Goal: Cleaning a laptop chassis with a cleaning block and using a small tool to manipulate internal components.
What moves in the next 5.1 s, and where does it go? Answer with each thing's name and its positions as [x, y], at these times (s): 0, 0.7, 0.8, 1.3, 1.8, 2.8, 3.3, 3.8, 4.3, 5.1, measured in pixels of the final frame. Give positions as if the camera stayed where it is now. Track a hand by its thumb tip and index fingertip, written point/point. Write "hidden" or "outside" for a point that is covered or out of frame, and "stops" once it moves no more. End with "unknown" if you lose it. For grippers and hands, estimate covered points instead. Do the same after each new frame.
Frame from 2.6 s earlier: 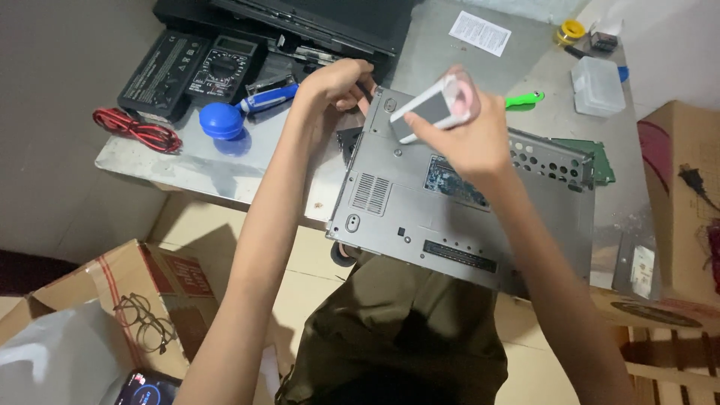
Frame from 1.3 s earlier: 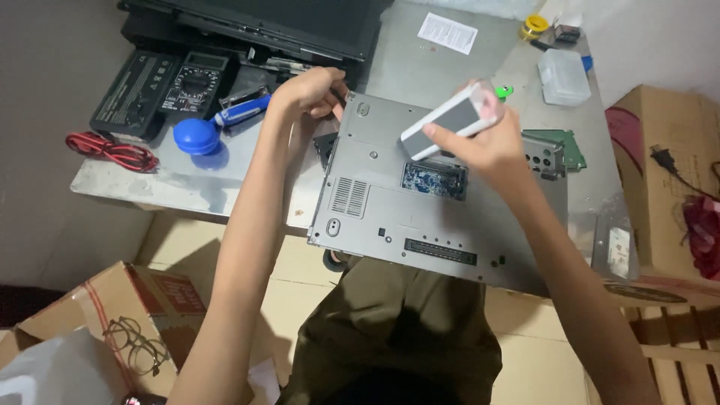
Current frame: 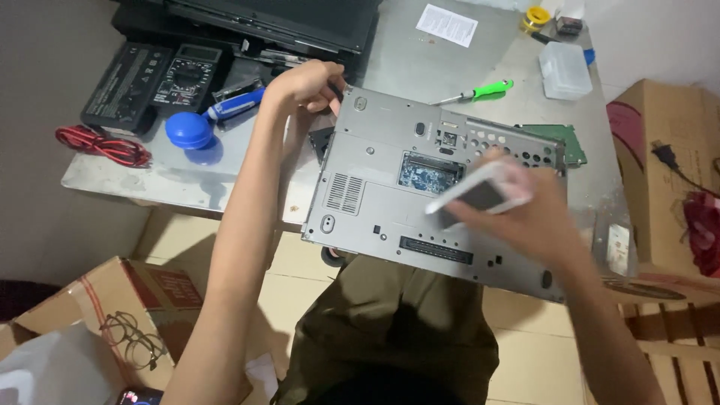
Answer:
white and pink cleaning brush block: [477, 196] [341, 140] [332, 141] [291, 72] [286, 96] [377, 314] [285, 282] [391, 272] [379, 258] [511, 343]
gray laptop chassis: [436, 189] [441, 187] [441, 187] [441, 182] [442, 182] [446, 182] [443, 174] [434, 158] stops
clear plastic brush cap: [515, 180] [326, 90] [311, 81] [255, 50] [248, 68] [381, 371] [278, 338] [371, 316] [384, 304] [488, 384]
left hand: [342, 67]/[343, 93] [314, 80]/[326, 111] [324, 123]/[318, 101] [278, 50]/[274, 59] [278, 79]/[282, 88] [380, 327]/[377, 319] [307, 293]/[275, 286] [402, 295]/[388, 258] [391, 277]/[369, 240] [497, 360]/[516, 326]
right hand: [456, 203]/[460, 180] [323, 132]/[347, 127] [331, 119]/[343, 136] [365, 100]/[375, 89] [367, 99]/[376, 89] [368, 98]/[377, 88] [374, 83]/[386, 80] [385, 66]/[396, 61] [419, 86]/[428, 73] [418, 87]/[431, 76]

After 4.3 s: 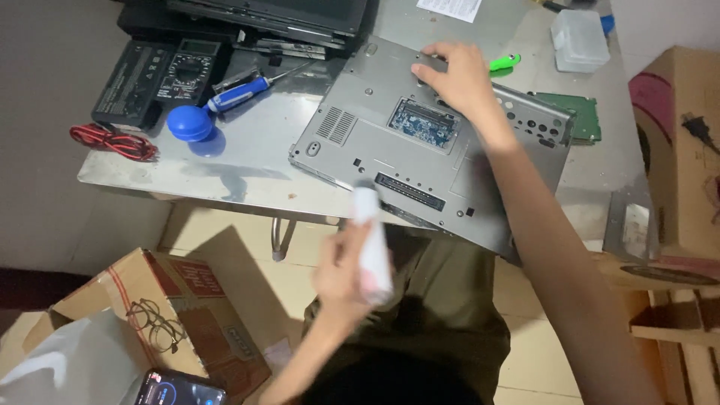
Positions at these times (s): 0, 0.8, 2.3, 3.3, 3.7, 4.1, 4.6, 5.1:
white and pink cleaning brush block: [370, 242] [502, 326] [282, 122] [257, 135] [261, 140] [264, 134] [290, 93] [414, 78]
small gray memory cover plate: [630, 226] [630, 226] [630, 226] [626, 227] [635, 223] [648, 214] [584, 138] [498, 163]
clear plastic brush cap: [376, 287] [477, 367] [244, 98] [243, 164] [253, 173] [255, 169] [242, 91] [402, 52]
left hand: [384, 261]/[359, 223] [486, 343]/[508, 308] [294, 103]/[285, 126] [225, 185]/[257, 124] [227, 158]/[252, 129] [274, 157]/[233, 138] [292, 95]/[269, 81] [435, 79]/[407, 59]
right hand: [413, 65]/[422, 50] [412, 66]/[427, 54] [459, 14]/[454, 41] [647, 221]/[652, 218] [615, 224]/[657, 214] [619, 226]/[677, 209] [595, 134]/[576, 138] [509, 149]/[497, 170]

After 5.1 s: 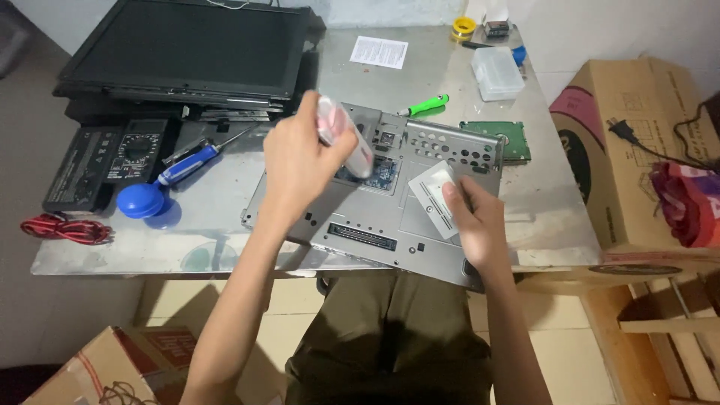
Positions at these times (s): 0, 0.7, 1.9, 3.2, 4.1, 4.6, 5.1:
white and pink cleaning brush block: [343, 137] [207, 169] [280, 186] [380, 171] [486, 141] [531, 202] [544, 217]
small gray memory cover plate: [439, 199] [405, 187] [225, 190] stops
small clear spray bottle: hidden hidden hidden hidden [279, 132] [336, 174] [389, 197]
clear plastic brush cap: [327, 117] [186, 190] [269, 189] hidden hidden hidden hidden
left hand: [361, 137]/[335, 121] [221, 181]/[192, 171] [295, 193]/[261, 153] [348, 169]/[367, 156] [224, 124]/[236, 101] [300, 137]/[319, 132] [363, 162]/[381, 158]
right hand: [445, 186]/[442, 204] [415, 179]/[412, 179] [303, 199]/[279, 153] [399, 184]/[385, 161] [446, 149]/[481, 133] [507, 190]/[547, 185] [459, 184]/[429, 184]

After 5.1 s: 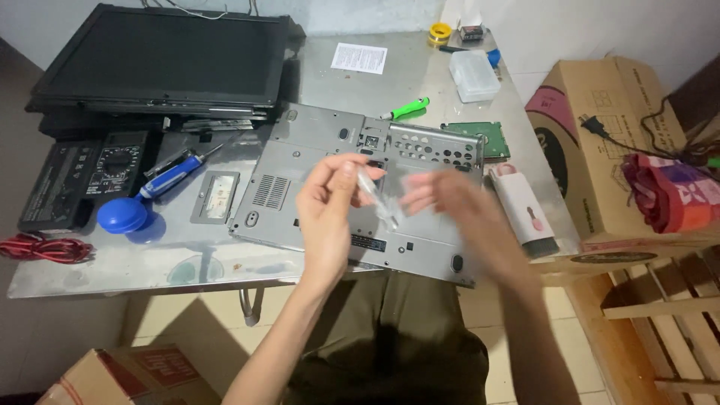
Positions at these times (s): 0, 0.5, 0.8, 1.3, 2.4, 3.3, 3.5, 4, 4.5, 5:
small clear spray bottle: [376, 198] [471, 172] [547, 97] [393, 194] [416, 204] [406, 117] [388, 92] [354, 117] [355, 125] [343, 139]
left hand: [350, 164]/[366, 160] [333, 169]/[360, 157] [312, 167]/[345, 165] [331, 163]/[358, 165] [212, 121]/[237, 110] [307, 164]/[307, 167] [303, 177]/[303, 177] [276, 181]/[282, 179] stops
right hand: [443, 182]/[415, 184] [504, 144]/[486, 147] [493, 122]/[493, 133] [398, 156]/[365, 183] [424, 186]/[397, 215] [400, 112]/[390, 115] [382, 87]/[375, 92] [353, 108]/[347, 115] [353, 118]/[352, 123] [339, 125]/[335, 138]

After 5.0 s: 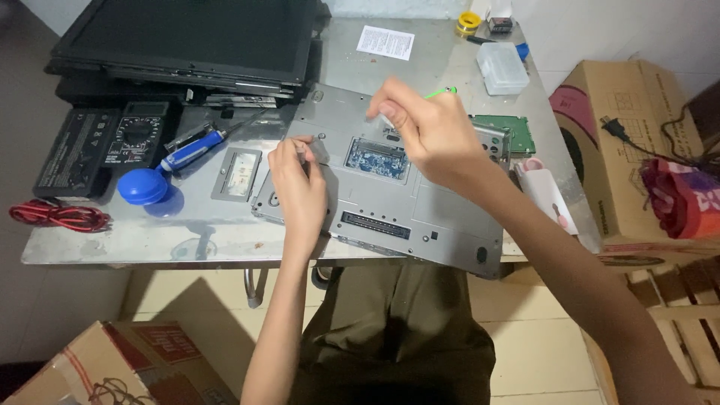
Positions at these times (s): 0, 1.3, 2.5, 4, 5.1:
white and pink cleaning brush block: [547, 200] [547, 200] [547, 200] [512, 185] [436, 176]
small clear spray bottle: [386, 120] [413, 180] [483, 187] [569, 202] hidden
left hand: [307, 161]/[310, 164] [345, 148]/[368, 160] [381, 198]/[363, 156] [463, 194]/[460, 166] [439, 186]/[432, 164]
right hand: [384, 106]/[376, 119] [424, 183]/[424, 172] [497, 179]/[461, 176] [477, 199]/[544, 202] [437, 171]/[425, 109]

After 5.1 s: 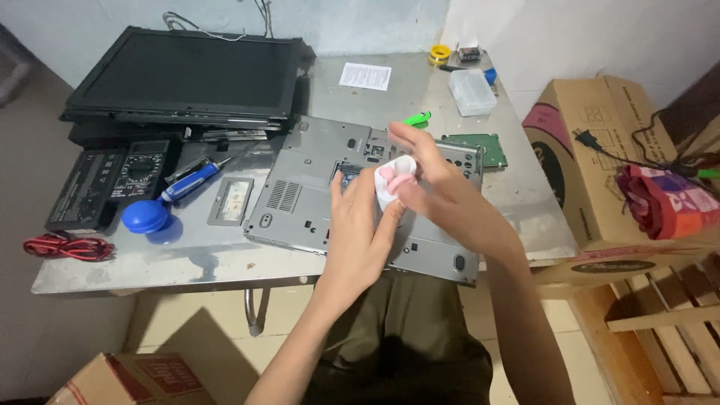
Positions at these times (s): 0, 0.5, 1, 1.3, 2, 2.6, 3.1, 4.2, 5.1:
white and pink cleaning brush block: [397, 187] [412, 204] [421, 211] [430, 212] [442, 226] [444, 240] [441, 246] [364, 154] [399, 157]
clear plastic brush cap: hidden [361, 182] [361, 182] [366, 179] [406, 175] [412, 202] [403, 216] [349, 138] [403, 150]
left hand: [399, 196]/[396, 177] [369, 178]/[354, 165] [366, 200]/[342, 172] [371, 183]/[357, 168] [401, 178]/[411, 155] [408, 218]/[418, 183] [405, 240]/[421, 208] [378, 148]/[353, 148] [422, 174]/[399, 159]
right hand: [393, 182]/[386, 131] [415, 192]/[412, 168] [420, 200]/[415, 179] [429, 197]/[422, 177] [438, 201]/[399, 213] [434, 208]/[392, 222] [432, 216]/[404, 217] [430, 178]/[426, 169] [427, 187]/[423, 184]

